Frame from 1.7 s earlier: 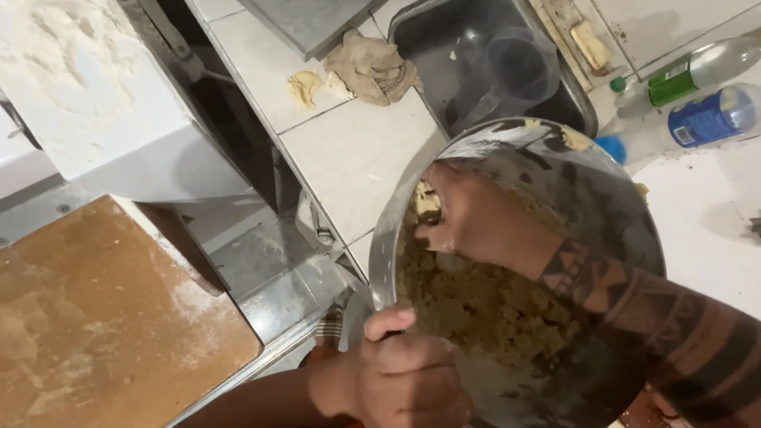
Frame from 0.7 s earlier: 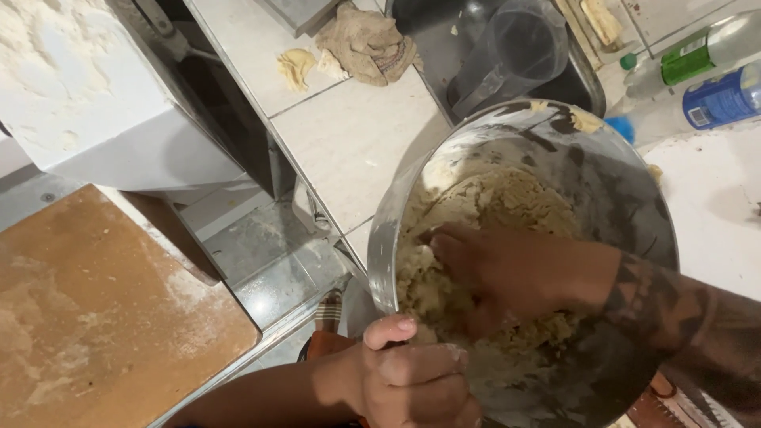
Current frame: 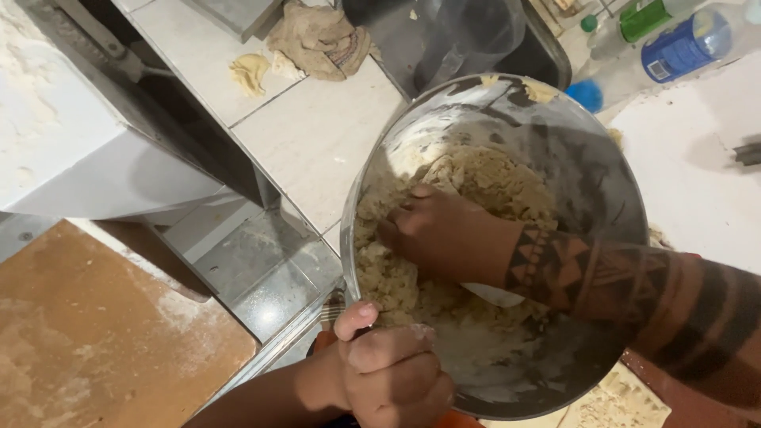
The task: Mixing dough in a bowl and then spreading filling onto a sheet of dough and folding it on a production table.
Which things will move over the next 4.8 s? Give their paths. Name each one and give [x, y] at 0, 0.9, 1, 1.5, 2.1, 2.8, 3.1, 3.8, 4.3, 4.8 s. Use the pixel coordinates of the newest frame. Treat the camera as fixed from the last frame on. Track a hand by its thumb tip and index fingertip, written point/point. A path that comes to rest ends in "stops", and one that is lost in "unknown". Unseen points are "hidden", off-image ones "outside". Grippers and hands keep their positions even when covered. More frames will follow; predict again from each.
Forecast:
handful of crumbly filling: [390, 238] [646, 385] [605, 397] outside [641, 427] outside outside outside outside outside
right hand: [402, 237]/[393, 236] [630, 385]/[634, 356] [598, 397]/[599, 376] outside outside/[638, 414] outside outside outside outside outside

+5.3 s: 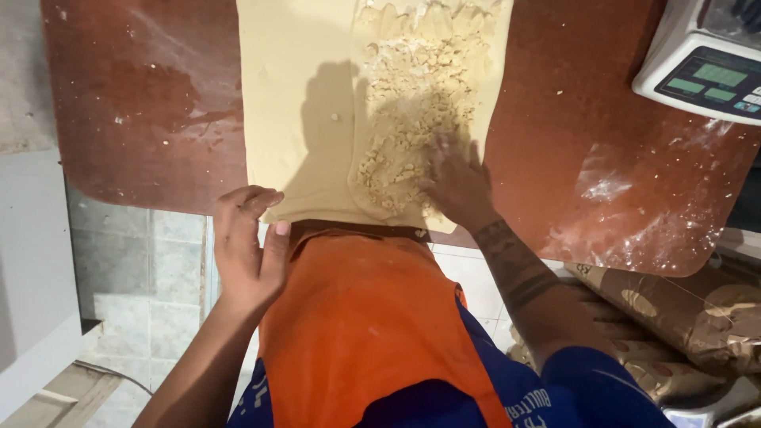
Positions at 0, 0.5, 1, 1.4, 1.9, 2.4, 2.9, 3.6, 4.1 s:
sheet of dough: [366, 107] [366, 107] [366, 107] [366, 107] [352, 100] [354, 114] [433, 98] [437, 120] [430, 127]
handful of crumbly filling: [419, 143] [413, 126] [428, 103] [440, 123] [440, 123] [440, 123] [440, 123] hidden hidden
left hand: [279, 218]/[281, 195] [251, 234]/[248, 211] [153, 217]/[147, 194] [255, 188]/[248, 176] [279, 179]/[292, 175] [287, 188]/[298, 170] [442, 228]/[449, 222] [471, 99]/[453, 83] outside
right hand: [416, 184]/[426, 141] [398, 191]/[407, 148] [367, 148]/[390, 118] [307, 127]/[311, 104] [255, 3]/[205, 6] outside/[261, 1] outside [515, 12]/[514, 5] outside

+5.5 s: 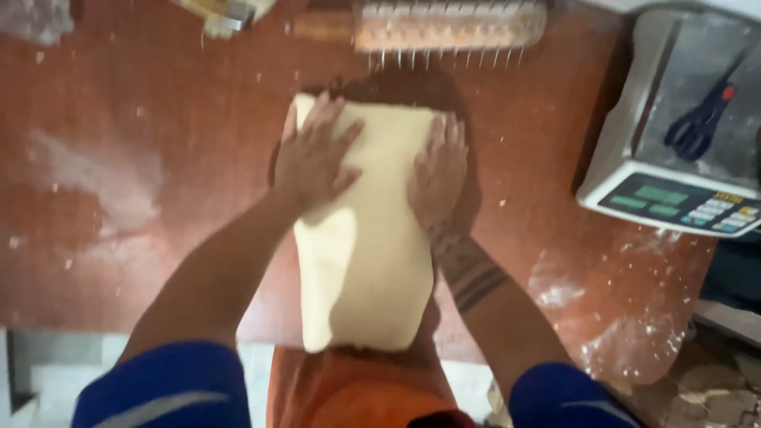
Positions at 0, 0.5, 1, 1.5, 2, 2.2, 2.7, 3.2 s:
sheet of dough: [369, 224] [368, 225] [364, 230] [360, 248] [361, 246] [357, 249] [356, 229] [364, 230]
left hand: [366, 168]/[362, 123] [349, 248]/[346, 195] [345, 323]/[347, 279] [352, 342]/[354, 303] [355, 342]/[369, 318] [355, 340]/[369, 316] [332, 370]/[347, 346] [313, 332]/[282, 312]
right hand: [423, 158]/[440, 119] [412, 197]/[434, 158] [406, 261]/[421, 224] [385, 309]/[413, 273] [357, 324]/[384, 292] [359, 310]/[383, 291] [366, 341]/[387, 311] [402, 291]/[411, 277]

